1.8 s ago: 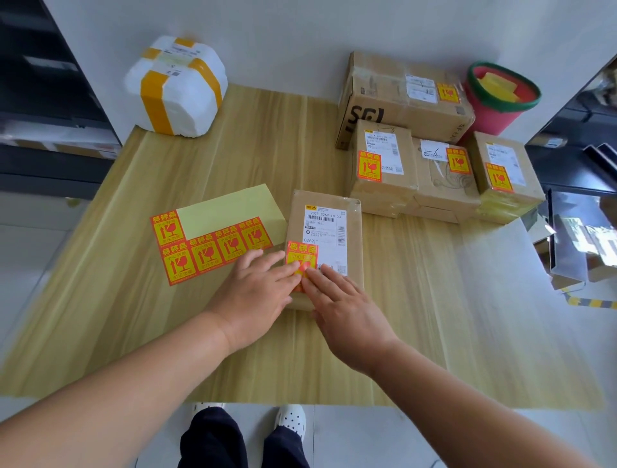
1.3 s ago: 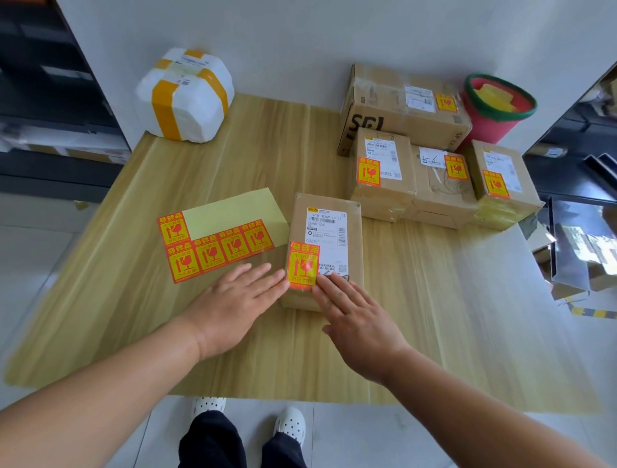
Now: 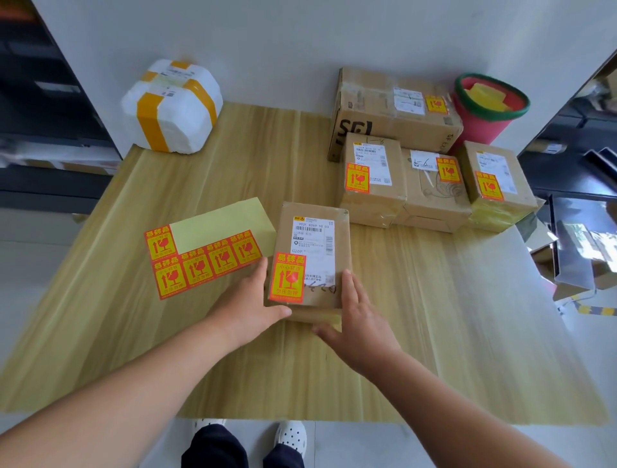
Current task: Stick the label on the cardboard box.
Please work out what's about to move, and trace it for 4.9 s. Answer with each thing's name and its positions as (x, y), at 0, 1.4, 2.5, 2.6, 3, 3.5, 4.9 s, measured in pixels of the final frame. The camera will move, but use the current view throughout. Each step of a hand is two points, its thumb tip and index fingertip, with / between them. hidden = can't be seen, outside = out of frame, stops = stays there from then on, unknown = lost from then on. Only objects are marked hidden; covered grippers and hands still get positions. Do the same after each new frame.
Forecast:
small cardboard box: (311, 259) (298, 117) (305, 115) stops
white foam box with yellow tape: (173, 105) (173, 105) (172, 99) (173, 101) (178, 105) (219, 148) (304, 299)
left hand: (292, 306)/(268, 253) (279, 129)/(273, 104) (149, 95)/(128, 86) (150, 97)/(132, 93) (165, 113)/(138, 93) (206, 180)/(159, 132) (168, 273)/(151, 245)
right hand: (313, 320)/(346, 264) (304, 132)/(316, 108) (159, 121)/(176, 86) (162, 122)/(177, 87) (179, 123)/(193, 89) (226, 192)/(248, 133) (190, 289)/(212, 240)

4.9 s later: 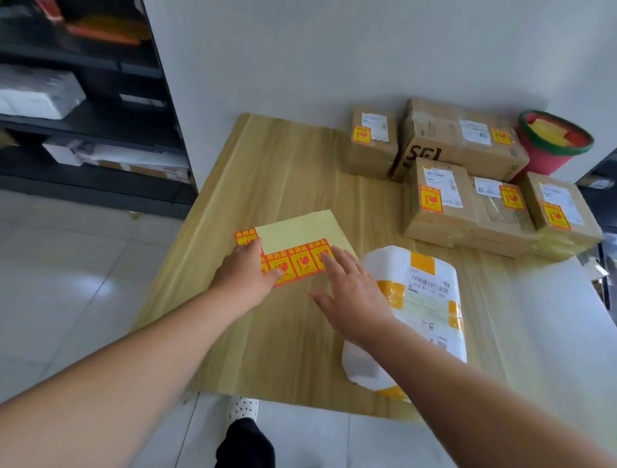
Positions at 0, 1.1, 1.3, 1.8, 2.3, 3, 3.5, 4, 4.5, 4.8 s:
yellow sheet of fragile stickers: (294, 247) (305, 252) (305, 252) (314, 252) (292, 239) (305, 205) (299, 207) (304, 226) (299, 228) (290, 235)
red and yellow fragile sticker: (247, 237) (254, 235) (253, 236) (255, 222) (258, 206) (292, 154) (293, 127) (292, 150) (289, 157) (281, 158)
left hand: (281, 269)/(263, 244) (258, 239)/(253, 224) (258, 240)/(250, 217) (273, 239)/(271, 232) (248, 214)/(243, 175) (289, 174)/(279, 149) (292, 158)/(295, 146) (292, 151)/(293, 148) (283, 161)/(288, 152) (279, 156)/(282, 151)
right hand: (308, 284)/(323, 244) (263, 261)/(281, 240) (259, 266)/(282, 240) (259, 265)/(281, 239) (271, 217)/(287, 198) (317, 144)/(313, 151) (290, 143)/(293, 133) (294, 140)/(291, 142) (299, 144)/(293, 152) (284, 145)/(282, 152)

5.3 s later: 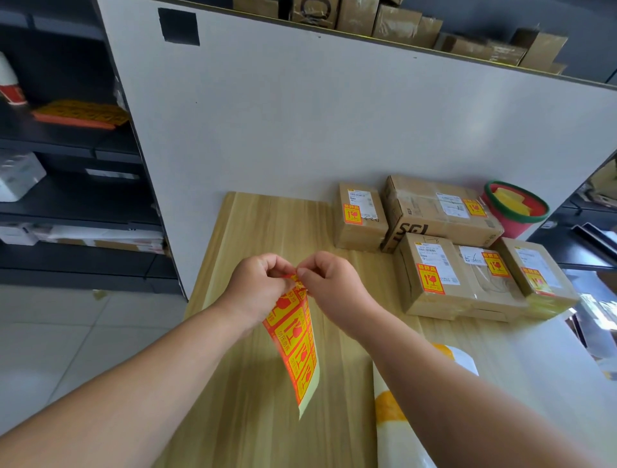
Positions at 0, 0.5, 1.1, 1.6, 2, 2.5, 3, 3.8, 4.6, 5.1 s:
yellow sheet of fragile stickers: (295, 340) (286, 354) (277, 344) (277, 341) (281, 335) (282, 335) (295, 321) (300, 321) (302, 340) (302, 327)
red and yellow fragile sticker: (294, 282) (287, 278) (283, 277) (288, 280) (289, 278) (288, 274) (302, 262) (306, 257) (308, 269) (293, 264)
left hand: (292, 281)/(296, 276) (281, 279)/(287, 272) (280, 279)/(285, 272) (284, 281)/(292, 275) (287, 279)/(294, 271) (286, 275)/(293, 268) (279, 278)/(292, 269) (307, 264)/(310, 253) (309, 268)/(314, 269) (289, 257)/(291, 264)
right hand: (300, 270)/(298, 278) (294, 267)/(290, 277) (289, 271)/(285, 276) (300, 271)/(292, 280) (294, 270)/(294, 276) (299, 266)/(296, 275) (320, 262)/(311, 249) (313, 269)/(307, 272) (313, 269)/(315, 266) (320, 267)/(321, 263)

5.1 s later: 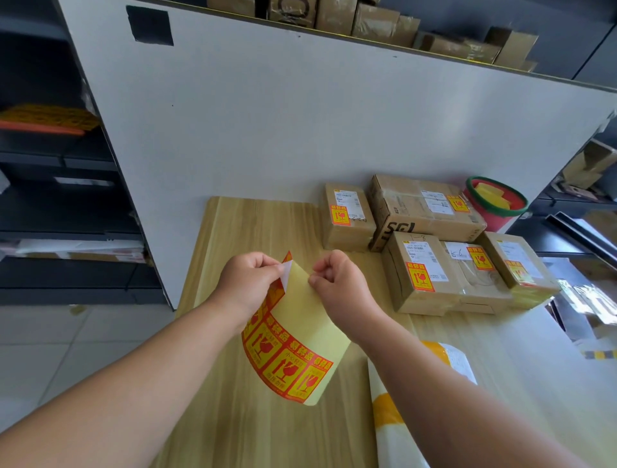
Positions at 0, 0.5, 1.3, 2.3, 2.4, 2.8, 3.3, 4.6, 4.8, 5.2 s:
yellow sheet of fragile stickers: (296, 336) (287, 328) (289, 329) (314, 359) (316, 361) (323, 344) stops
red and yellow fragile sticker: (284, 273) (272, 280) (246, 279) (307, 289) (323, 295) (406, 349) (511, 414) (474, 465) stops
left hand: (280, 266)/(283, 274) (258, 271)/(262, 271) (222, 273)/(225, 271) (301, 286)/(306, 285) (319, 293)/(324, 295) (408, 343)/(410, 343) (485, 404)/(483, 402) (456, 444)/(460, 445) (459, 448)/(463, 449) (459, 444)/(457, 447)
right hand: (313, 274)/(313, 270) (317, 280)/(314, 275) (322, 289)/(312, 286) (305, 309)/(313, 300) (322, 314)/(330, 311) (415, 345)/(416, 350) (519, 415)/(529, 424) (480, 459)/(485, 467) (478, 459)/(483, 467) (477, 457)/(480, 466)

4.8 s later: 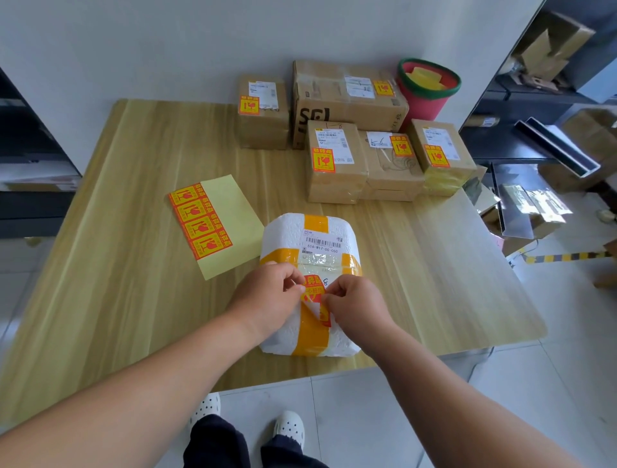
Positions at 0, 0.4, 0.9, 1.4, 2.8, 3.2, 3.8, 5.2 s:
white foam box with yellow tape: (310, 284) (310, 284) (310, 284) (310, 284) (310, 284) (310, 284) (310, 284) (243, 170)
red and yellow fragile sticker: (315, 298) (314, 299) (315, 301) (311, 302) (308, 304) (305, 306) (304, 308) (242, 176)
left hand: (302, 283)/(305, 284) (304, 282)/(305, 286) (308, 279)/(306, 287) (303, 303)/(303, 277) (309, 322)/(309, 281) (297, 323)/(303, 283) (298, 320)/(302, 277) (234, 205)/(194, 163)
right hand: (324, 295)/(324, 299) (325, 294)/(325, 299) (324, 299)/(330, 296) (325, 295)/(330, 291) (313, 351)/(310, 314) (307, 369)/(317, 321) (309, 324)/(318, 293) (254, 209)/(286, 172)

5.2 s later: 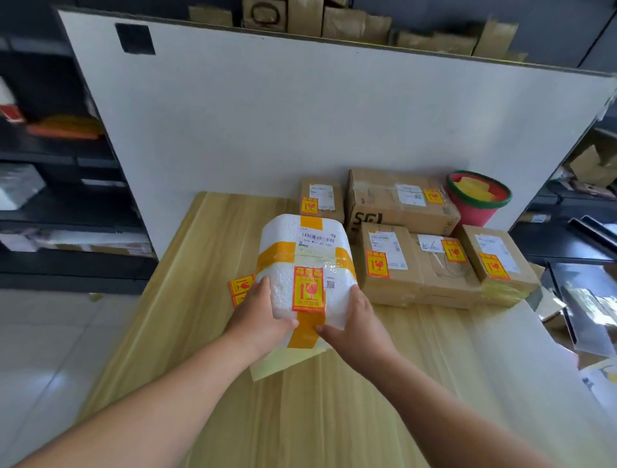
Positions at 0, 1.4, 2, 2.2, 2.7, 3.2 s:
white foam box with yellow tape: (305, 275) (266, 205) stops
yellow sheet of fragile stickers: (275, 352) (275, 352) (275, 352) (263, 286) (281, 317) (340, 359)
red and yellow fragile sticker: (308, 289) (262, 202) stops
left hand: (299, 316)/(266, 270) (260, 223)/(245, 199) (256, 262)/(241, 241) (266, 302)/(250, 265) (283, 361)/(269, 306) (332, 394)/(330, 345)
right hand: (317, 323)/(348, 285) (272, 224)/(292, 199) (270, 260)/(282, 233) (271, 293)/(280, 268) (294, 345)/(297, 314) (338, 408)/(336, 372)

